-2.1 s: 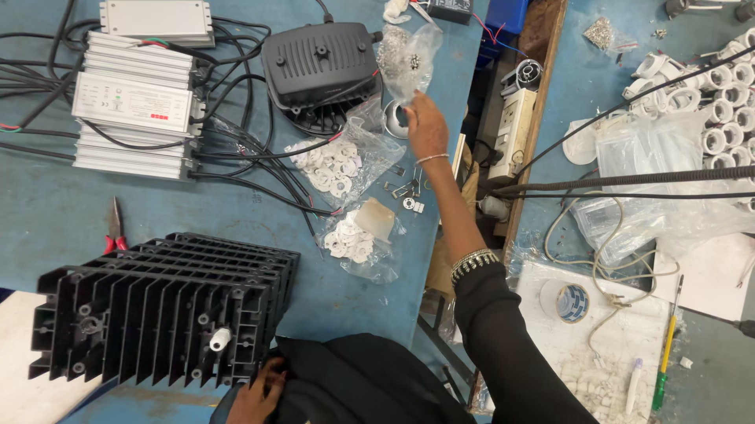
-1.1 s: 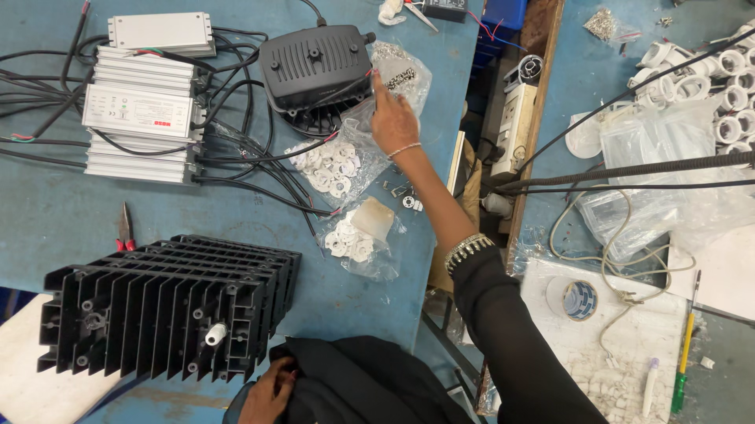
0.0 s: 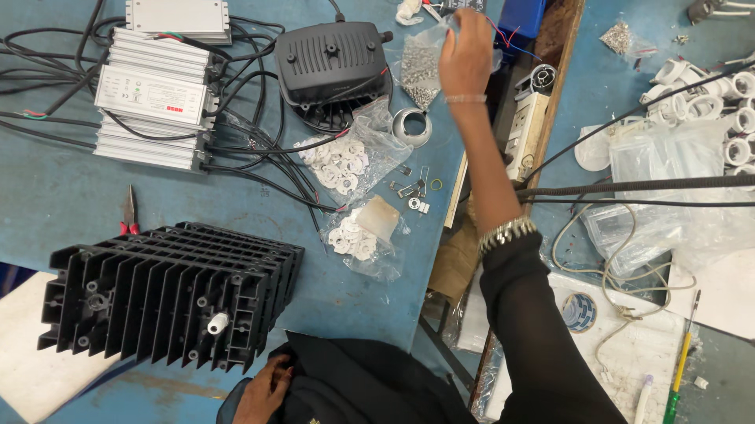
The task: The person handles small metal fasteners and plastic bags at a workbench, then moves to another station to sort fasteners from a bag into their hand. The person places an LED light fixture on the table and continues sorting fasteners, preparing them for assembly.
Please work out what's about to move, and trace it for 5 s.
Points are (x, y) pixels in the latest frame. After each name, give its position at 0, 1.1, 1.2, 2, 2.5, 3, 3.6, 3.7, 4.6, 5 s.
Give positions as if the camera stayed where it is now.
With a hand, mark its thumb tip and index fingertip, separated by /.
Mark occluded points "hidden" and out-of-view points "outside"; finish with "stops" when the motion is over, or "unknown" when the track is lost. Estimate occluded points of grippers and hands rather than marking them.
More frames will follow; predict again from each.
large clear bag of screws: (425, 65) (444, 66) stops
small zip bag of dark fasteners: hidden (410, 92) (413, 92) (381, 154) (381, 154) (381, 154) (381, 154) (381, 154) hidden hidden
small knotted white plastic pouch: (409, 12) (409, 12) (409, 12) (409, 12) (407, 8) (403, 3) (407, 206) (394, 242) outside outside
left hand: (288, 374)/(285, 357) (289, 369)/(286, 353) (289, 369)/(287, 351) (291, 374)/(284, 359) (288, 383)/(277, 370) (274, 372)/(246, 351) (182, 373)/(178, 361) (139, 381)/(137, 368) outside outside
right hand: (448, 35)/(453, 23) (416, 96)/(416, 102) (421, 96)/(422, 103) (415, 51)/(409, 50) (380, 21)/(394, 7) outside (391, 188)/(394, 182) (363, 227)/(368, 219) outside outside

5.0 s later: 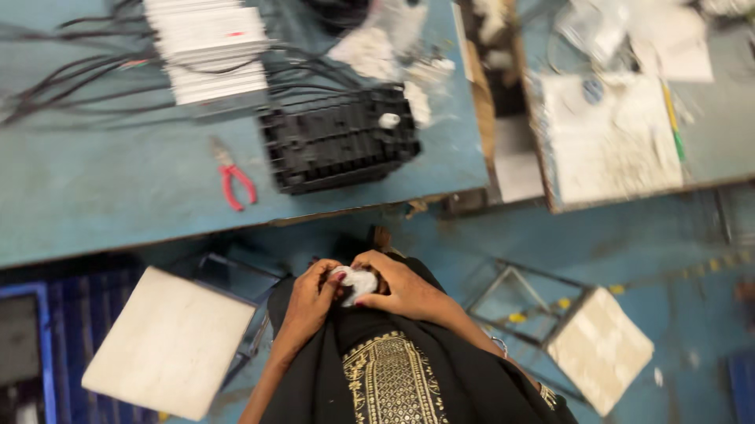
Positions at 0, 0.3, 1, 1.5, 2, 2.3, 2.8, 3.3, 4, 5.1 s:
small knotted white plastic pouch: (356, 284) (397, 279) (589, 305) (694, 305) outside outside outside (737, 124) (731, 102) outside
bunch of empty clear plastic bags: outside outside outside outside outside outside outside outside (642, 54) (725, 38)
left hand: (339, 273)/(341, 270) (377, 273)/(378, 276) (564, 305)/(558, 315) (697, 307)/(682, 299) outside outside outside (738, 127)/(722, 121) (732, 109)/(717, 103) outside
right hand: (360, 303)/(355, 266) (410, 301)/(405, 275) (602, 312)/(610, 298) (679, 310)/(683, 310) outside outside/(752, 194) (754, 137)/(744, 143) outside (707, 84)/(699, 84) outside/(752, 116)

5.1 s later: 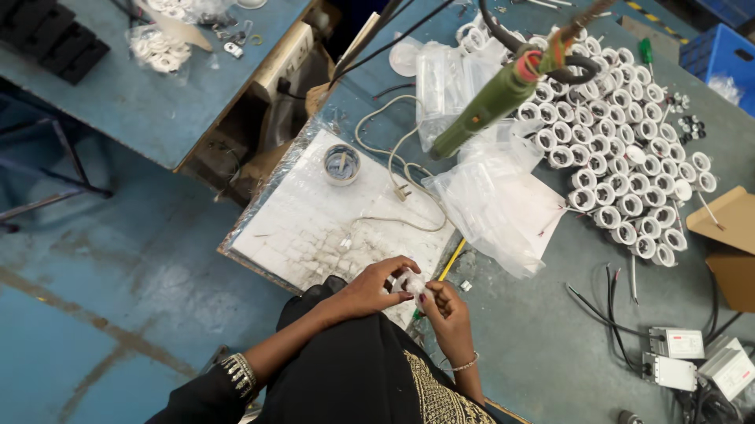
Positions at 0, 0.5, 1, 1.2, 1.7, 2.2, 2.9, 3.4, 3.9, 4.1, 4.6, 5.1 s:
small knotted white plastic pouch: (412, 285) (414, 301) (426, 312) (429, 306) (436, 300) (434, 300) (434, 292) (427, 293) (417, 276) (401, 275) (420, 272) (412, 279)
left hand: (410, 299)/(416, 273) (409, 305)/(407, 288) (420, 316)/(417, 304) (415, 309)/(421, 301) (419, 296)/(415, 298) (420, 289)/(417, 293) (422, 291)/(420, 274) (413, 292)/(418, 285) (410, 279)/(410, 271) (400, 259)/(408, 260) (409, 279)/(412, 255) (393, 280)/(392, 267)
right hand: (426, 297)/(424, 288) (424, 308)/(420, 304) (428, 313)/(429, 301) (435, 307)/(430, 300) (444, 296)/(437, 296) (447, 297)/(434, 292) (427, 296)/(426, 281) (427, 301)/(430, 285) (417, 292)/(422, 269) (412, 285)/(418, 267) (430, 273)/(423, 272) (405, 287)/(402, 277)

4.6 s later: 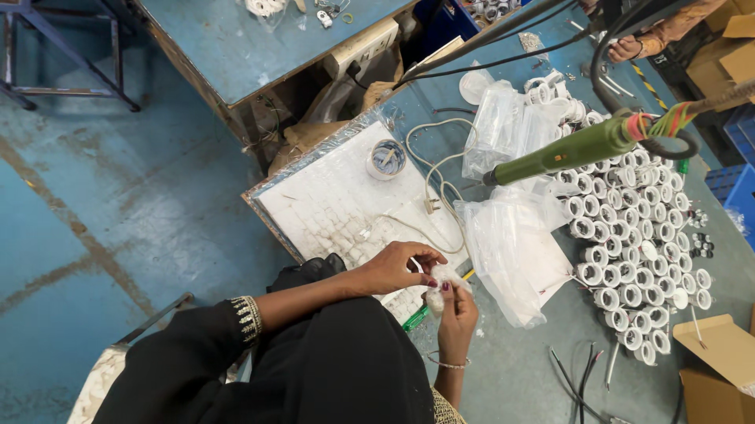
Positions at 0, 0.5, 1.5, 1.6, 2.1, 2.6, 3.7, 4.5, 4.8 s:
small knotted white plastic pouch: (441, 283) (434, 286) (393, 342) (399, 357) outside outside outside outside outside
left hand: (434, 284)/(442, 263) (419, 280)/(423, 268) (389, 342)/(397, 328) (391, 359)/(403, 342) outside outside outside outside outside
right hand: (448, 287)/(439, 284) (424, 292)/(421, 282) (413, 338)/(394, 340) (418, 348)/(400, 345) outside outside outside outside outside

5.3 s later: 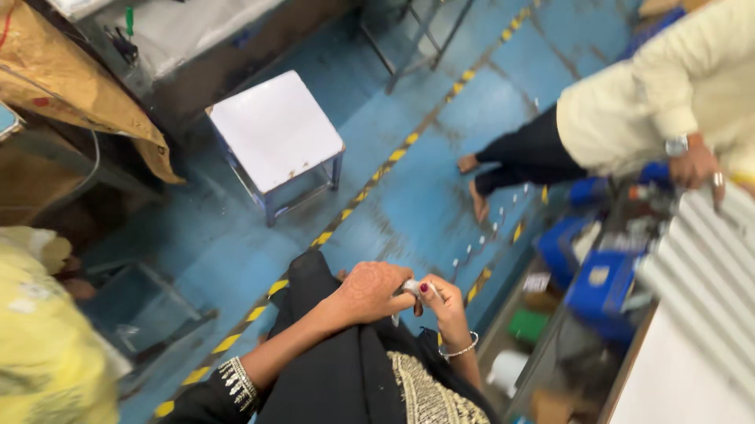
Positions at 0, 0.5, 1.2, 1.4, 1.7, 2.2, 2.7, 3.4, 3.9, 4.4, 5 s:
small knotted white plastic pouch: (414, 287) (474, 76) outside outside outside outside outside stops
left hand: (411, 297)/(401, 286) (485, 61)/(473, 52) outside outside outside outside outside outside outside outside outside
right hand: (424, 285)/(416, 297) (486, 69)/(480, 86) outside outside outside outside outside outside outside outside outside

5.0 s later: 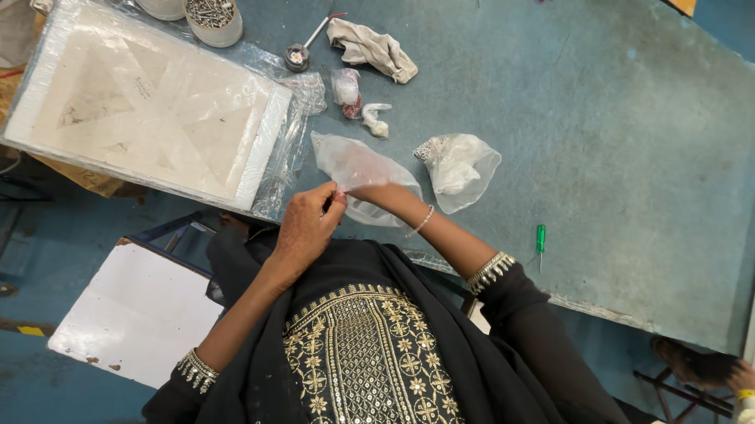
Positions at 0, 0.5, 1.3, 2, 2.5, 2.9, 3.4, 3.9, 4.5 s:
small twisted clear pouch of screws: hidden (455, 129) (406, 144) stops
small zip bag of silver screws: hidden hidden hidden hidden hidden hidden hidden (411, 207) (433, 217)
left hand: (344, 193)/(336, 207) (339, 194)/(333, 207) (336, 181)/(333, 199) (361, 209)/(354, 213) (350, 203)/(343, 214) (346, 194)/(342, 205) (345, 191)/(339, 204) (350, 181)/(345, 199) (344, 182)/(341, 200)
right hand: (337, 177)/(331, 167) (471, 149)/(462, 134) (437, 173)/(424, 178) (338, 165)/(337, 156) (326, 164)/(329, 159) (333, 168)/(334, 160) (337, 182)/(336, 169) (432, 187)/(385, 185) (429, 215)/(413, 219)

